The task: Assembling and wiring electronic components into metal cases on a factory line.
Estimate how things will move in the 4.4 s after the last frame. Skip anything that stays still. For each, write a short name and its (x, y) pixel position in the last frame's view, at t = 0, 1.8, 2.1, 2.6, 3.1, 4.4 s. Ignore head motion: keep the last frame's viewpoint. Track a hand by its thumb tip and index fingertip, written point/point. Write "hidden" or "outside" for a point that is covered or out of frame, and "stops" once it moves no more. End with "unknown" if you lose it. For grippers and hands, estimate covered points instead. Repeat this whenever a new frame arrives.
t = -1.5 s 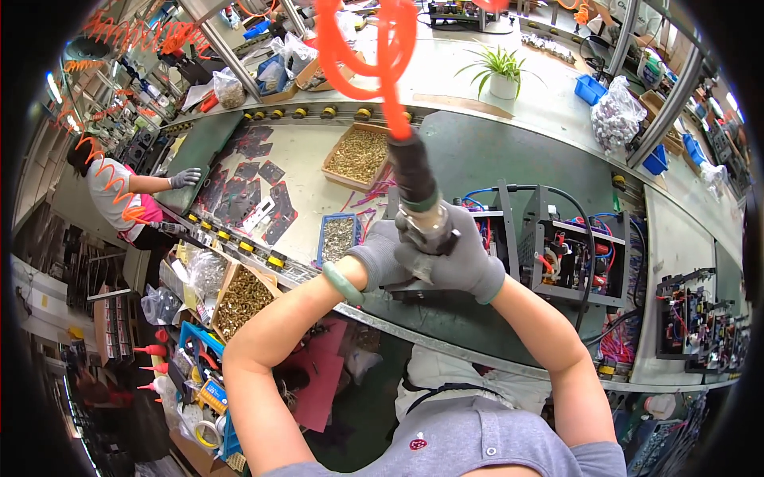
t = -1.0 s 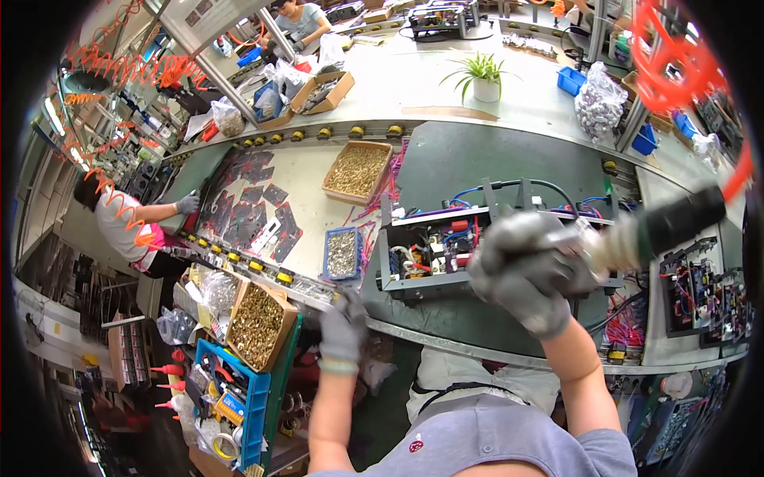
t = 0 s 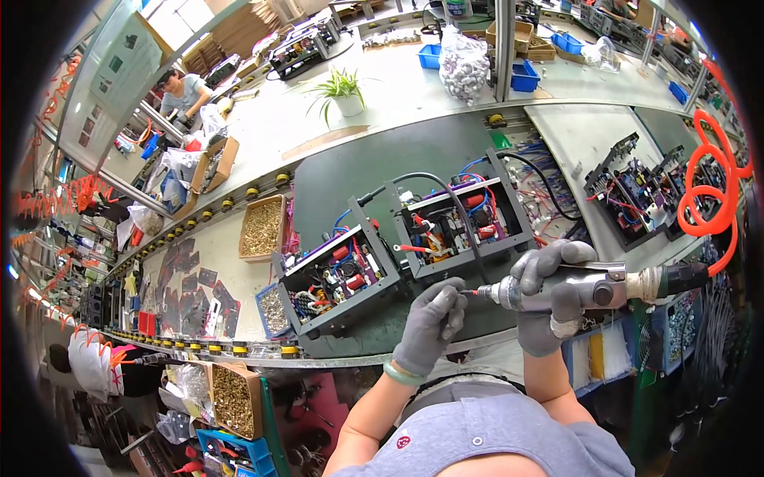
pneumatic screwdriver with orange coiled hose: (579, 289) (564, 216) (548, 194) (548, 191) (546, 183) (460, 145)
left hand: (449, 289)/(464, 284) (446, 223)/(434, 220) (436, 251)/(428, 232) (434, 244)/(433, 223) (434, 241)/(429, 227) (438, 230)/(433, 222)
right hand: (563, 300)/(567, 245) (529, 226)/(531, 188) (499, 199)/(511, 166) (493, 195)/(503, 164) (493, 183)/(506, 154) (422, 171)/(429, 150)

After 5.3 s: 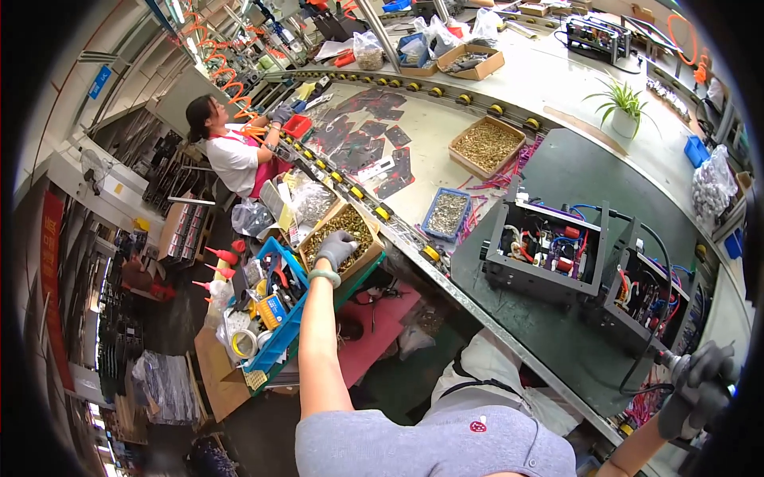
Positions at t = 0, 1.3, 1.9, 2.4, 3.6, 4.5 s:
pneumatic screwdriver with orange coiled hose: (704, 379) (680, 443) (683, 426) (687, 427) (689, 360) (683, 344)
small brass screw: hidden (618, 357) (643, 356) (643, 361) hidden hidden
left hand: (356, 244)/(350, 240) (616, 337)/(615, 358) (627, 290)/(622, 268) (637, 304)/(627, 304) (617, 314)/(612, 303) (528, 219)/(527, 178)
right hand: (700, 402)/(731, 348) (660, 469)/(690, 414) unknown

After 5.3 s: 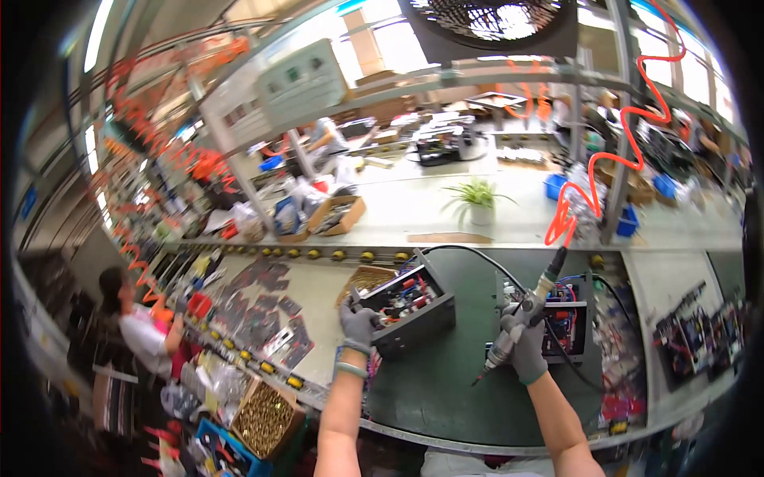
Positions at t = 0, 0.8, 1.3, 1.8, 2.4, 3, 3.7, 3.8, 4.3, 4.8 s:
pneumatic screwdriver with orange coiled hose: (521, 320) (596, 392) (583, 349) (567, 426) (545, 431) (540, 435) (513, 440) (509, 439) (512, 437) (512, 426)
black metal case with circuit boards: (406, 306) (439, 317) (478, 289) (475, 296) stops
black metal case with circuit boards: (553, 320) (563, 295) stops
left hand: (370, 312)/(356, 296) (417, 351)/(394, 337) (478, 329)/(455, 314) (313, 389)/(312, 387) (353, 368)/(348, 366) (485, 391)/(477, 386) (453, 384)/(461, 382) (452, 382)/(461, 384) (465, 372)/(472, 385) (468, 361)/(475, 374)
right hand: (506, 319)/(510, 311) (598, 378)/(590, 377) (587, 334)/(577, 333) (564, 423)/(555, 409) (550, 424)/(537, 424) (544, 427)/(533, 414) (514, 457)/(505, 421) (512, 458)/(499, 421) (513, 453)/(503, 417) (510, 433)/(497, 399)

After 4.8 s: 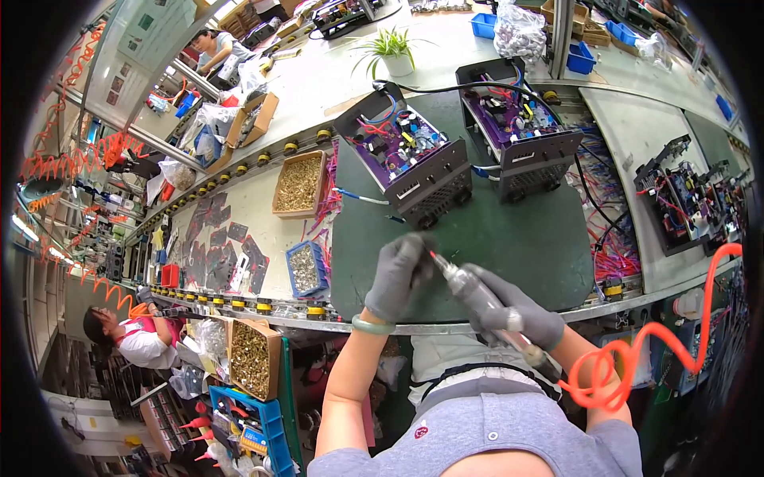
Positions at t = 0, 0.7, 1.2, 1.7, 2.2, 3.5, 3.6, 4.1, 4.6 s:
pneumatic screwdriver with orange coiled hose: (487, 305) (470, 275) (466, 278) (500, 269) (515, 306) (533, 294) (534, 278) (531, 233) (528, 239)
left hand: (415, 231)/(430, 244) (382, 183)/(396, 185) (386, 185)/(401, 187) (425, 242)/(434, 240) (449, 232)/(463, 238) (463, 214)/(470, 223) (448, 189)/(449, 186) (452, 155)/(428, 149) (447, 162)/(422, 146)
right hand: (484, 317)/(463, 271) (455, 274)/(442, 234) (452, 275)/(439, 245) (476, 252)/(470, 244) (502, 315)/(490, 273) (521, 308)/(502, 261) (517, 287)/(497, 243) (514, 229)/(496, 201) (511, 245)/(494, 223)

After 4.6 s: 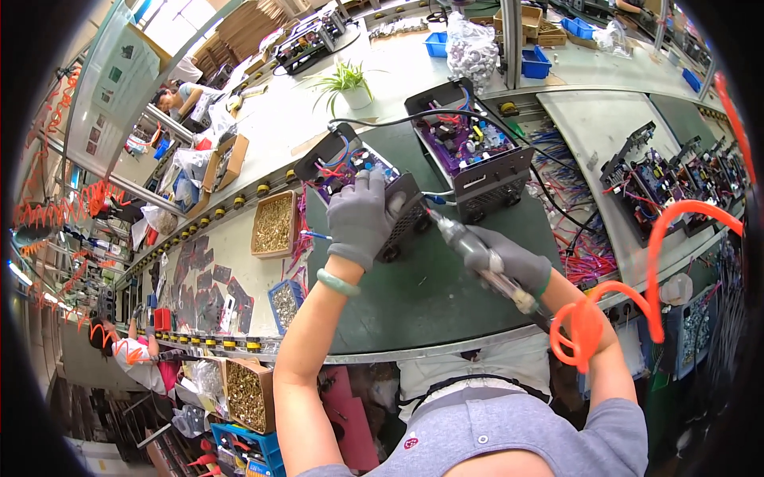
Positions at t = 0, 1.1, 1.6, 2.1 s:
pneumatic screwdriver with orange coiled hose: (485, 260) (502, 332) stops
black metal case with circuit boards: (361, 188) (345, 204) stops
left hand: (399, 195)/(373, 183) (444, 265)/(456, 255) (432, 261)/(444, 259) (431, 257)/(446, 261)
right hand: (466, 269)/(450, 249) (490, 346)/(483, 316) (495, 348)/(484, 313) (490, 349)/(479, 321)

